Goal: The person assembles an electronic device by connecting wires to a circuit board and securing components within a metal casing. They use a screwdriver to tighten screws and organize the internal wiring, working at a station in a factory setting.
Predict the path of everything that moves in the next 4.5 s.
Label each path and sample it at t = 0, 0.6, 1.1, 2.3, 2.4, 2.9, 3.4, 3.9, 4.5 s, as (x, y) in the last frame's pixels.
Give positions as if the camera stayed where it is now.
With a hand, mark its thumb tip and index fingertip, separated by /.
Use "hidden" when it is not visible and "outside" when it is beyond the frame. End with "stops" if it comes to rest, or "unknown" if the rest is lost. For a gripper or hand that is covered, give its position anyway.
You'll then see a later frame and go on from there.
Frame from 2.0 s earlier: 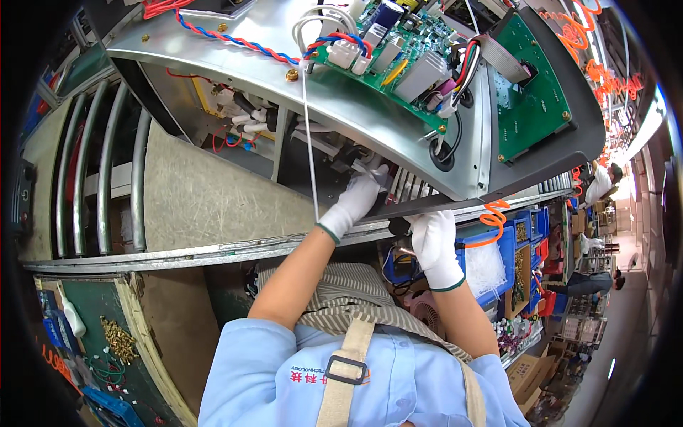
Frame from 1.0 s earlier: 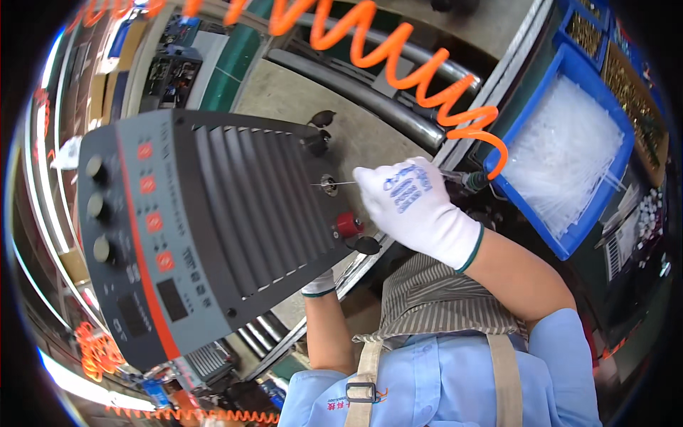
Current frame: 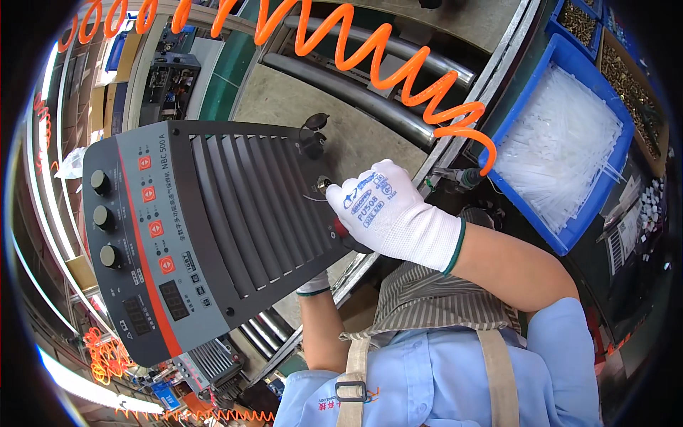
left hand: (304, 227)/(297, 216) (318, 220)/(314, 208) (326, 215)/(327, 214) (323, 210)/(325, 193) (324, 204)/(327, 190) (329, 201)/(326, 188) (344, 198)/(338, 190) (349, 190)/(338, 177) (348, 184)/(342, 174)
right hand: (352, 212)/(350, 199) (318, 187)/(318, 179) (395, 108)/(371, 109) (409, 118)/(387, 116) (404, 117)/(379, 118) (319, 187)/(316, 179) (326, 187)/(320, 177) stops

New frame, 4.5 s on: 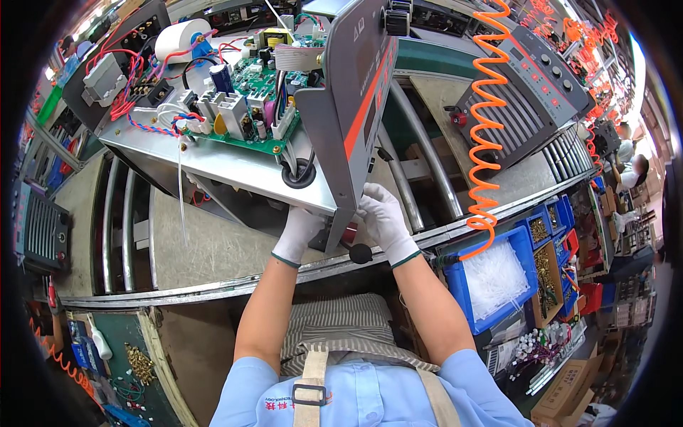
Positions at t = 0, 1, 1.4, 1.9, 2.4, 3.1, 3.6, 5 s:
grey open welding machine: (251, 133) (251, 133) (251, 133) (251, 133) (251, 133) (251, 133) (214, 109) (200, 35)
left hand: (320, 210)/(320, 200) (328, 205)/(327, 196) (326, 207)/(323, 196) (328, 208)/(329, 190) (338, 200)/(337, 191) (343, 202)/(341, 191) (270, 282)/(269, 272) (524, 112)/(542, 89)
right hand: (357, 195)/(358, 186) (356, 195)/(355, 189) (351, 197)/(351, 189) (350, 201)/(352, 195) (425, 183)/(409, 173) (396, 209)/(389, 193) (338, 222)/(414, 146) (527, 172)/(553, 185)

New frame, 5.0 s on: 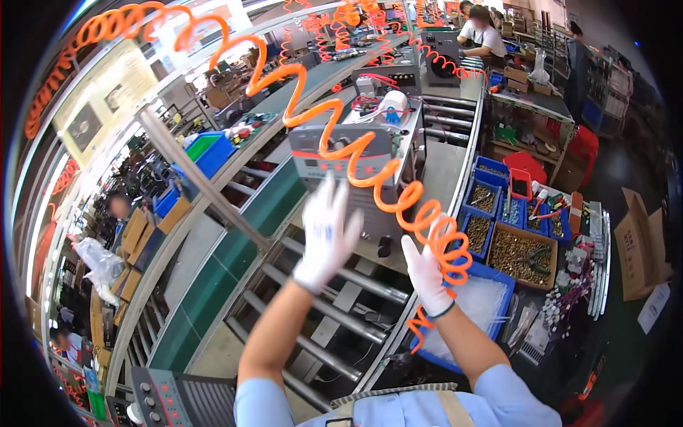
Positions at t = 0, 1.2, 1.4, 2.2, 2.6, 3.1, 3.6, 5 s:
grey open welding machine: (187, 404) outside outside outside stops
grey open welding machine: (363, 171) (302, 268) (305, 259) (267, 318) (240, 359) (244, 364) stops
left hand: (353, 216)/(346, 181) (212, 422)/(185, 411) (216, 426)/(194, 413) (217, 426)/(193, 415) outside outside (291, 397)/(280, 388) (275, 388)/(284, 382)
right hand: (403, 243)/(436, 216) (389, 170)/(386, 163) (388, 171)/(383, 161) unknown

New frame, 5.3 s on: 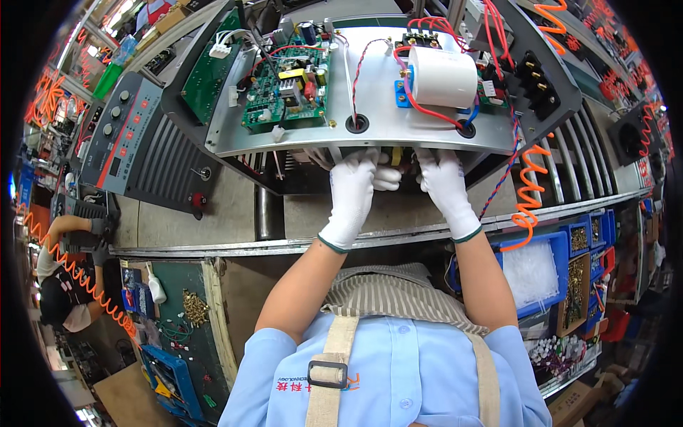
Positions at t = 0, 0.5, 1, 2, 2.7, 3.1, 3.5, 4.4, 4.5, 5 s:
red and black wire pair: (283, 49) (283, 49) (283, 49) (283, 49) (283, 49) (279, 52) (282, 16) (304, 7) outside outside
white cable with connector: (229, 39) (229, 39) (229, 39) (229, 39) (229, 39) outside outside hidden hidden hidden
left hand: (372, 154)/(381, 155) (375, 154)/(368, 166) (381, 162)/(377, 161) (280, 200)/(280, 186) (239, 136)/(238, 112) (242, 54)/(248, 45) (263, 43)/(274, 29) (310, 25)/(302, 33) (304, 15)/(305, 21) outside
right hand: (416, 147)/(420, 154) (418, 150)/(421, 150) (421, 149)/(421, 151) (262, 86)/(249, 72) outside (305, 49)/(305, 38) outside outside outside outside

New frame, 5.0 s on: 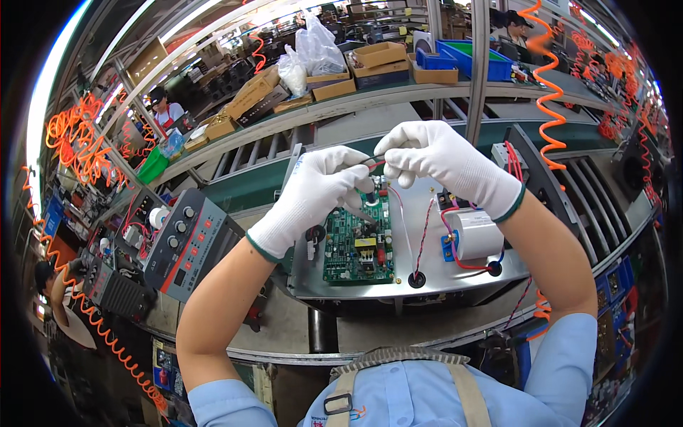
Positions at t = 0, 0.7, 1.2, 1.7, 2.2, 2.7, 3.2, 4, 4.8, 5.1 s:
red and black wire pair: (371, 162) (377, 166) (387, 192) (388, 199) (380, 206) (382, 204) (346, 161) (332, 198) (326, 211) hidden
left hand: (368, 169)/(373, 168) (353, 183)/(358, 163) (377, 214)/(371, 214) (367, 225)/(372, 202) (363, 228)/(367, 205) (369, 221)/(369, 200) (329, 181)/(340, 167) (331, 236)/(333, 213) (338, 236)/(335, 216) (339, 236)/(334, 215)
right hand: (391, 154)/(382, 151) (428, 142)/(404, 141) (407, 179)/(393, 169) (404, 189)/(393, 184) (393, 205)/(381, 193) (388, 212)/(374, 191) (369, 149)/(351, 146) (322, 177)/(322, 176) (331, 195)/(343, 191) (333, 193)/(326, 189)

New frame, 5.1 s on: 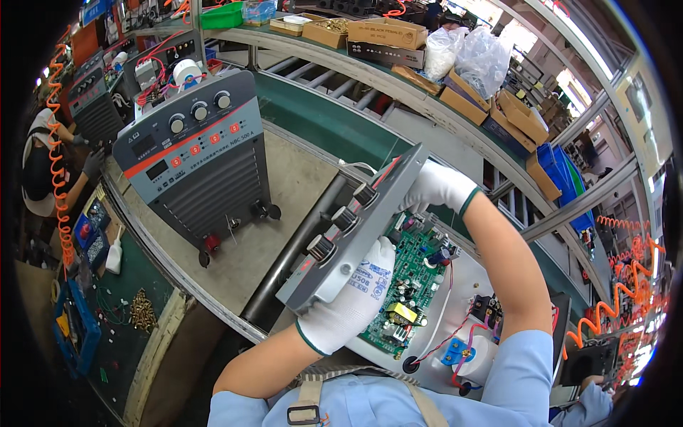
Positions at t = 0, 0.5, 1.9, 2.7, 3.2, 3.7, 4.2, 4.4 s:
right hand: (392, 209)/(385, 195) (389, 212)/(376, 197) (392, 207)/(377, 194) (395, 209)/(375, 196) (402, 215)/(389, 207) (401, 215)/(381, 203) (379, 212)/(369, 203) (377, 212)/(369, 205)

